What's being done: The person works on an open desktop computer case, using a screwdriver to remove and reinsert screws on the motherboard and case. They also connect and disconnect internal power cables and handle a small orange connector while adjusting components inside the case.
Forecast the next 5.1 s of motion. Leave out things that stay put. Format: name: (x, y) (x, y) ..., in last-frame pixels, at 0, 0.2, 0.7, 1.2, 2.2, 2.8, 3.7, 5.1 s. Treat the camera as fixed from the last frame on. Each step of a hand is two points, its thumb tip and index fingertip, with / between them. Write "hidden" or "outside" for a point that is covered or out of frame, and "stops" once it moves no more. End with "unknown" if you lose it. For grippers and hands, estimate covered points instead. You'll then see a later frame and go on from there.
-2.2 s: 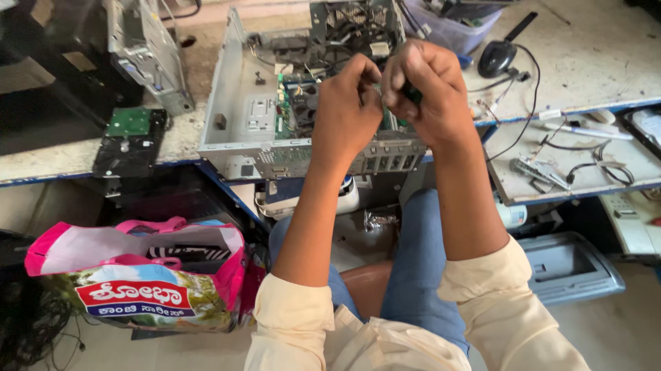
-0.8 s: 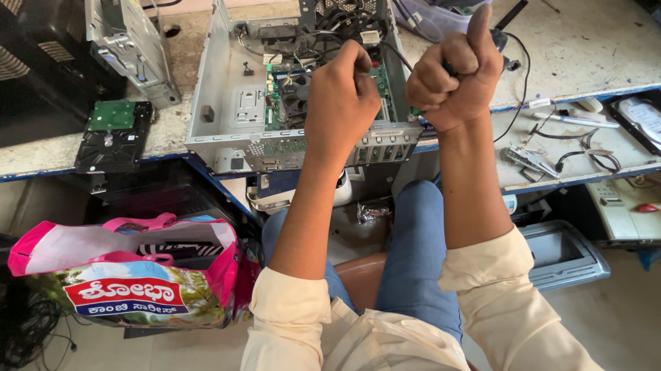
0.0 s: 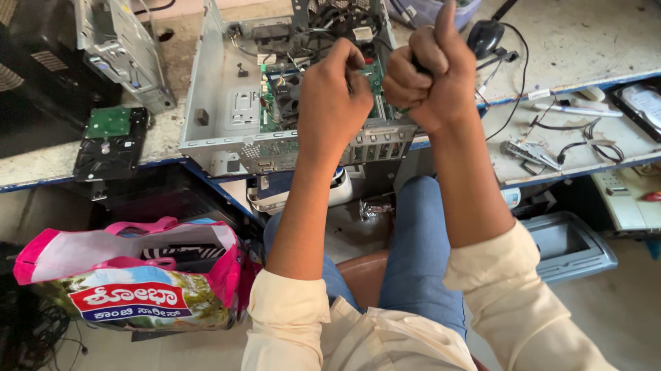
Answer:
green-handled screwdriver: (421, 74) (419, 86) (394, 73) (405, 86) (392, 79) (394, 81) (389, 76) (389, 95)
left hand: (356, 71)/(357, 63) (357, 72)/(357, 64) (357, 75)/(358, 66) (357, 76)/(357, 66) (359, 79)/(360, 69) (358, 80)/(360, 72) (364, 81)/(360, 74) (375, 111)/(376, 104)
right hand: outside/(444, 72) (460, 47)/(420, 61) (416, 32)/(397, 29) (426, 43)/(413, 44) (405, 46)/(399, 26) (407, 49)/(403, 30) (371, 77)/(382, 33) (377, 67)/(382, 43)

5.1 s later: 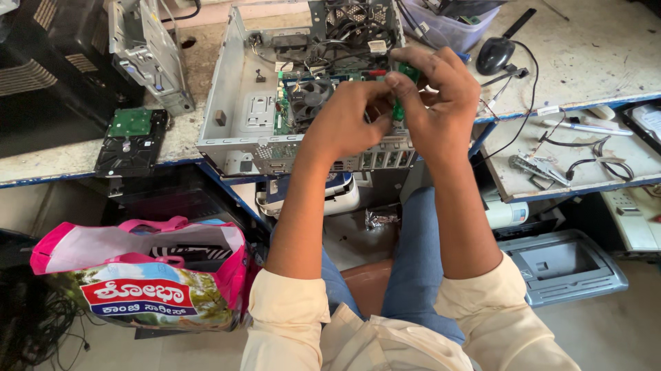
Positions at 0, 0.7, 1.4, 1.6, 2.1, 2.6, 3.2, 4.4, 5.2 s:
green-handled screwdriver: (400, 103) (398, 99) (403, 97) (401, 97) (406, 97) (404, 101) (400, 100) (401, 90) hidden
left hand: (385, 118)/(387, 113) (392, 125)/(388, 124) (396, 131)/(389, 123) (398, 134)/(387, 128) (396, 136)/(386, 133) (403, 150)/(400, 119) (399, 146)/(390, 126) (417, 148)/(392, 120) (391, 143)/(379, 132)
right hand: (389, 77)/(395, 55) (394, 92)/(395, 48) (398, 90)/(394, 44) (403, 103)/(400, 55) (400, 99)/(403, 56) (407, 59)/(406, 82) (387, 66)/(389, 79) (418, 54)/(430, 93) (411, 45)/(396, 88)

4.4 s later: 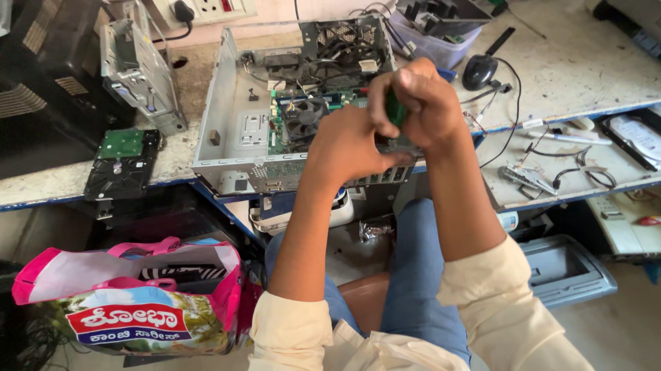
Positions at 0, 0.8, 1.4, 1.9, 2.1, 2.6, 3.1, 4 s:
left hand: (411, 164)/(385, 137) (385, 159)/(373, 148) (413, 164)/(367, 147) (409, 163)/(346, 156) (407, 160)/(345, 153) (380, 149)/(359, 146) (377, 153)/(333, 150) (377, 152)/(333, 152)
right hand: (411, 78)/(422, 113) (403, 68)/(389, 107) (421, 64)/(422, 105) (414, 59)/(412, 105) (437, 60)/(417, 95) (441, 54)/(444, 92) (398, 61)/(423, 93) (440, 60)/(448, 92)

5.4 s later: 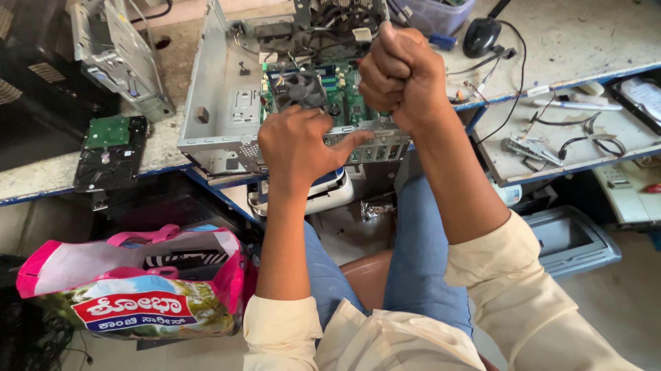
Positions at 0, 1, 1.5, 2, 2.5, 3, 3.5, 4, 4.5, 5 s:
right hand: (400, 27)/(416, 77) (398, 39)/(426, 65) (402, 31)/(420, 74) (407, 29)/(399, 77) (406, 41)/(402, 84) (403, 42)/(399, 85) (404, 34)/(393, 74) (414, 17)/(421, 77) (406, 30)/(390, 63) (404, 37)/(386, 75)

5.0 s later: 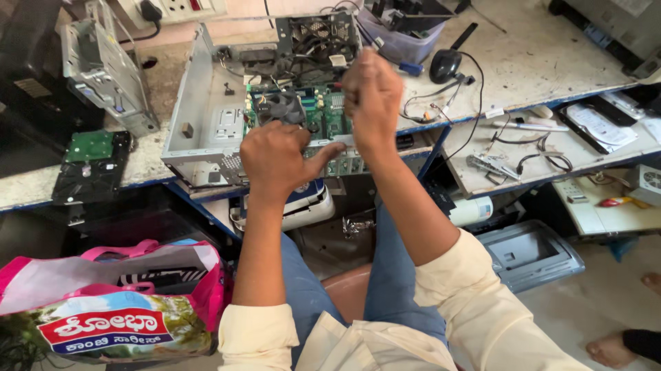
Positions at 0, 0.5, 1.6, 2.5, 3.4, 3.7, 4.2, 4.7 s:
green-handled screwdriver: hidden (481, 142) hidden hidden (320, 82) (325, 81) (325, 81) (323, 86)
open desktop computer case: (279, 103) (277, 93) (276, 111) (299, 115) (291, 108) (297, 112) stops
black cable with orange connector: (423, 118) (423, 118) (415, 100) (297, 208) stops
left hand: (344, 148)/(302, 149) (287, 135)/(272, 150) (340, 163)/(317, 178) (207, 170)/(204, 152) (133, 153)/(136, 145) (136, 146)/(134, 145) (109, 140)/(110, 136) (141, 160)/(139, 125)
right hand: (370, 58)/(356, 90) (539, 90)/(525, 97) (410, 104)/(416, 109) (435, 43)/(459, 28) (317, 70)/(337, 55) stops

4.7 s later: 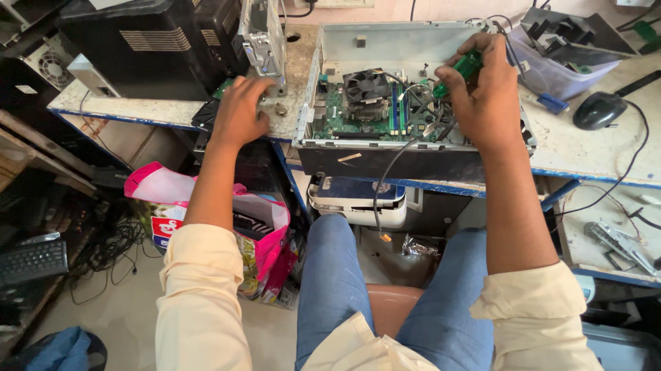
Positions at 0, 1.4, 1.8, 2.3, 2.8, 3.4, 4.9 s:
green-handled screwdriver: (444, 87) (461, 70) (460, 72) (455, 75) (460, 71) (465, 72) (471, 109)
open desktop computer case: (408, 105) (401, 105) (401, 105) (401, 105) (401, 105) (401, 105) (397, 92)
left hand: (264, 116)/(273, 87) (370, 101)/(375, 94) (375, 105)/(375, 100) (379, 114)/(376, 106) (379, 115)/(375, 106) (387, 123)/(379, 88) (391, 178)/(373, 177)
right hand: (444, 68)/(467, 55) (510, 45)/(527, 44) (506, 48)/(526, 46) (498, 52)/(524, 47) (464, 69)/(517, 38) (479, 60)/(534, 30) (478, 104)/(536, 76)

